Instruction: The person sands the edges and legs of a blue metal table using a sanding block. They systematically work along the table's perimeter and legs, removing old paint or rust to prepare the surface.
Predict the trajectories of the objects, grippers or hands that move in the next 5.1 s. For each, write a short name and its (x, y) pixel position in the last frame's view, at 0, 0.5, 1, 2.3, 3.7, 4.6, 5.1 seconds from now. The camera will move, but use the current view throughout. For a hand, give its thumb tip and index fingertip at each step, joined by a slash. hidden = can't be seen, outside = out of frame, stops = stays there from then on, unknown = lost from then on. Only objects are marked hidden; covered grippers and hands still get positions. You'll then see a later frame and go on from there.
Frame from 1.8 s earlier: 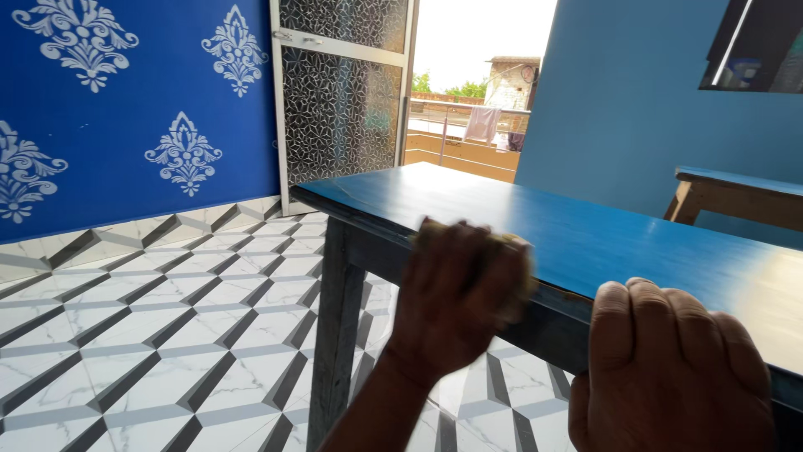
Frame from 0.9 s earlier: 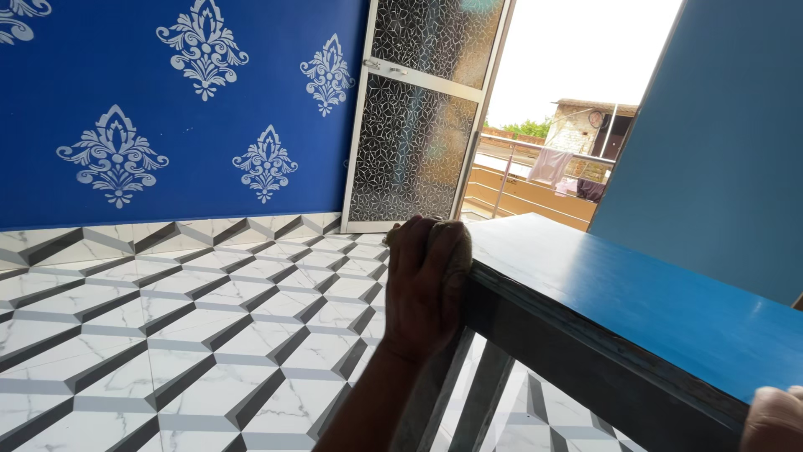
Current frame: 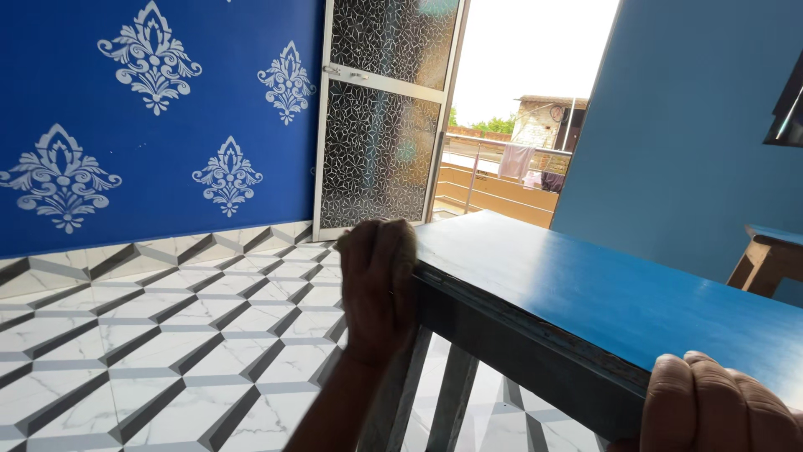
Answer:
yellow sanding sponge: (380, 251) (499, 307) (725, 409) hidden hidden hidden hidden
left hand: (411, 254)/(412, 226) (543, 339)/(546, 299) outside unknown
right hand: (625, 410)/(680, 360) (647, 396)/(686, 370) outside unknown

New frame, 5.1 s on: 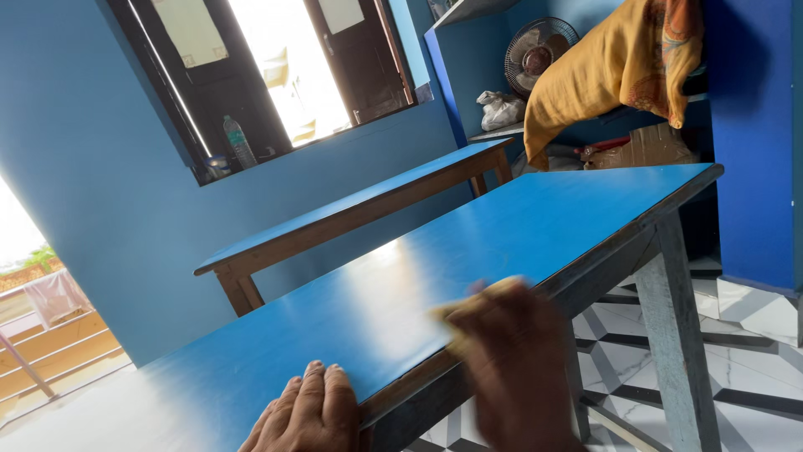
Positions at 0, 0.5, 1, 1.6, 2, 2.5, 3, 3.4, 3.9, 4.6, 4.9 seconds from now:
yellow sanding sponge: (489, 316) (601, 261) (655, 216) (701, 179) (736, 158) (636, 228) (495, 297) (435, 347) outside outside outside
left hand: (359, 396)/(333, 365) (452, 349)/(431, 321) (579, 289)/(559, 245) (607, 261)/(589, 218) (623, 253)/(607, 217) (558, 288)/(539, 252) (409, 365)/(389, 336) outside outside outside outside
right hand: (451, 337)/(460, 290) (597, 288)/(587, 249) (660, 257)/(632, 224) (700, 214)/(698, 176) (747, 184)/(759, 139) (638, 264)/(633, 219) (506, 314)/(491, 289) (447, 385)/(437, 361) outside outside outside

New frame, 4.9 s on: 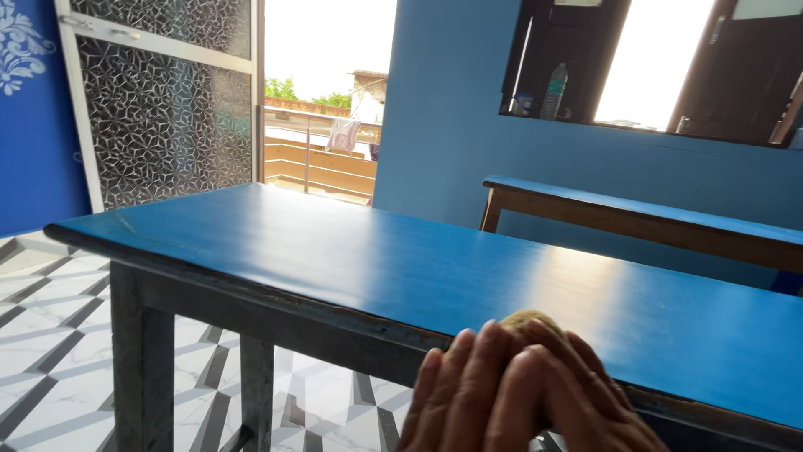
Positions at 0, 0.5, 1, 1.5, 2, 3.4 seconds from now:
yellow sanding sponge: (527, 336) (511, 347) (411, 344) (412, 328) (343, 301) (92, 220)
left hand: (539, 410)/(515, 347) (577, 377)/(537, 314) (452, 364)/(409, 309) (442, 332)/(413, 289) (354, 296)/(331, 261) (101, 236)/(73, 200)
right hand: (527, 409)/(537, 339) (564, 340)/(523, 314) (427, 297)/(396, 287) (402, 307)/(367, 269) (372, 292)/(347, 269) (376, 297)/(352, 273)

